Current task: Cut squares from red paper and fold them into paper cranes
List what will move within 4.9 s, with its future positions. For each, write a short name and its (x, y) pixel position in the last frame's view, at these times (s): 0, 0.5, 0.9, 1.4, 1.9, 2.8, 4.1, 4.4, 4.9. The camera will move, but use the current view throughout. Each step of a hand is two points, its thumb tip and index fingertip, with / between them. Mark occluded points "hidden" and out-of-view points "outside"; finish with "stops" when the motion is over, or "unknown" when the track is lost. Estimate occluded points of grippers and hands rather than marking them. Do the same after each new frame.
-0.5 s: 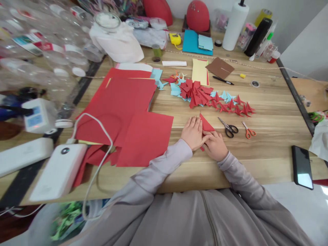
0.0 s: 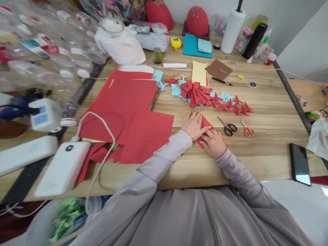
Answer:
left hand: (209, 126)/(202, 115) (208, 145)/(201, 135) (207, 144)/(203, 139) (208, 143)/(203, 140) (207, 142)/(203, 139) (206, 148)/(202, 138) (194, 135)/(195, 133) (194, 131)/(195, 123) (201, 141)/(203, 132)
right hand: (200, 142)/(199, 137) (202, 139)/(199, 130) (199, 131)/(199, 125) (202, 120)/(201, 117) (203, 115)/(202, 111) (205, 125)/(200, 120) (208, 137)/(212, 139) (208, 131)/(210, 136) (208, 130)/(210, 135)

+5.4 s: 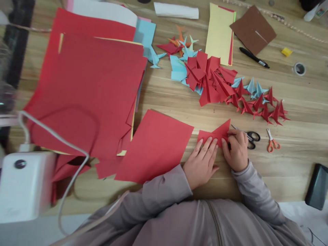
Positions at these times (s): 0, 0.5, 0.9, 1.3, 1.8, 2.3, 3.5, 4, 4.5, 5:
loose red paper sheet: (155, 146) (155, 146) (155, 146) (155, 146) (155, 146) (155, 146) (155, 146) (151, 152) (143, 151) (143, 151)
left hand: (218, 166)/(218, 146) (218, 166)/(218, 147) (219, 165)/(218, 143) (219, 165)/(217, 143) (218, 163)/(217, 142) (218, 162)/(219, 142) (214, 159)/(216, 141) (195, 151)/(197, 134) (215, 154)/(214, 138) (205, 148)/(205, 140)
right hand: (224, 140)/(224, 143) (223, 139)/(224, 137) (223, 140)/(225, 133) (223, 140)/(224, 131) (221, 139)/(222, 131) (233, 142)/(223, 136) (220, 150)/(217, 145) (219, 149)/(216, 143) (212, 150)/(212, 140) (226, 147)/(222, 145)

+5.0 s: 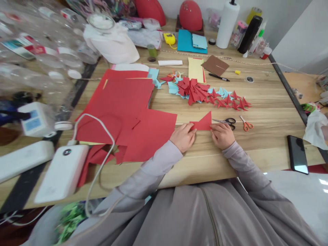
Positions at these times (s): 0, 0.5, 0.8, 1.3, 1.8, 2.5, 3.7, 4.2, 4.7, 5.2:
left hand: (195, 134)/(196, 131) (199, 129)/(201, 127) (198, 128)/(201, 126) (200, 126)/(200, 123) (201, 130)/(200, 125) (199, 131)/(198, 129) (198, 129)/(197, 122) (199, 131)/(197, 120) (197, 125)/(195, 116) (190, 121)/(187, 120)
right hand: (211, 131)/(209, 133) (213, 130)/(209, 128) (212, 129)/(209, 124) (204, 128)/(203, 128) (206, 132)/(203, 131) (207, 133)/(202, 132) (213, 128)/(214, 134) (213, 129)/(213, 134) stops

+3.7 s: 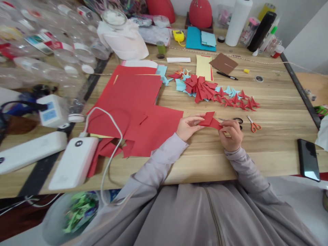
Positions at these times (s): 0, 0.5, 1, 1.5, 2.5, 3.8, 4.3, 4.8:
small folded red paper: (210, 121) (210, 121) (210, 122) (208, 119) (209, 121) (210, 128) stops
left hand: (205, 128)/(204, 121) (206, 130)/(205, 118) (204, 123)/(202, 115) (198, 119)/(194, 118) (200, 122)/(203, 120) (208, 131)/(211, 131) (209, 132)/(212, 133) (201, 127)/(207, 126)
right hand: (221, 128)/(221, 134) (220, 128)/(220, 133) (219, 129)/(219, 134) (219, 129)/(218, 135) (219, 129)/(218, 134) (215, 129)/(212, 128) (211, 131)/(209, 132) (217, 130)/(216, 131)

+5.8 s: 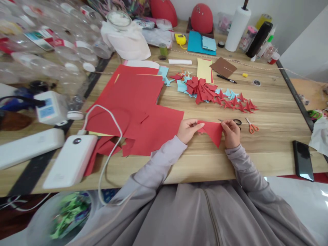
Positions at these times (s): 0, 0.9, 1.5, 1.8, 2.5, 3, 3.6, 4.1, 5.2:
small folded red paper: (213, 131) (209, 145) (202, 135) (201, 132) (207, 141) (214, 134) (213, 132) (218, 129) (206, 119)
left hand: (206, 124)/(203, 129) (210, 129)/(207, 133) (199, 118)/(196, 122) (195, 115)/(192, 120) (208, 135)/(204, 140) (202, 130)/(201, 136) (199, 126)/(198, 130) (193, 118)/(194, 122) (210, 127)/(207, 127)
right hand: (222, 122)/(223, 123) (208, 133)/(209, 137) (212, 132)/(214, 134) (216, 129)/(218, 132) (209, 132)/(212, 137) (219, 123)/(219, 129) (220, 123)/(218, 128) (225, 120)/(223, 127) (216, 124)/(214, 129)

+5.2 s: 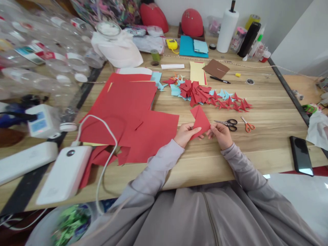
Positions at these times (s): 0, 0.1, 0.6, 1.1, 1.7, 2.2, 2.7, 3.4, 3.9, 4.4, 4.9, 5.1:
small folded red paper: (200, 121) (202, 121) (200, 123) (194, 121) (194, 120) (195, 120) (194, 120) (193, 119) (195, 122) (193, 126) stops
orange-handled scissors: (247, 125) (247, 125) (247, 125) (247, 125) (248, 124) (247, 125) (205, 129) (210, 128) (209, 128) (208, 131) stops
left hand: (204, 129)/(203, 129) (202, 127)/(203, 126) (206, 129)/(204, 130) (201, 122)/(201, 125) (199, 120)/(200, 125) (200, 122)/(201, 125) (202, 123)/(203, 127) (198, 119)/(203, 121) (202, 123)/(202, 126) (203, 126)/(204, 127) stops
right hand: (210, 125)/(210, 130) (211, 125)/(210, 130) (210, 128)/(212, 133) (248, 129)/(247, 125) (249, 129)/(249, 125) (251, 128)/(251, 123) (204, 134)/(206, 130) (217, 125)/(207, 132) (215, 124)/(206, 134) (214, 129)/(205, 136) (214, 131)/(204, 137) (213, 131)/(203, 131)

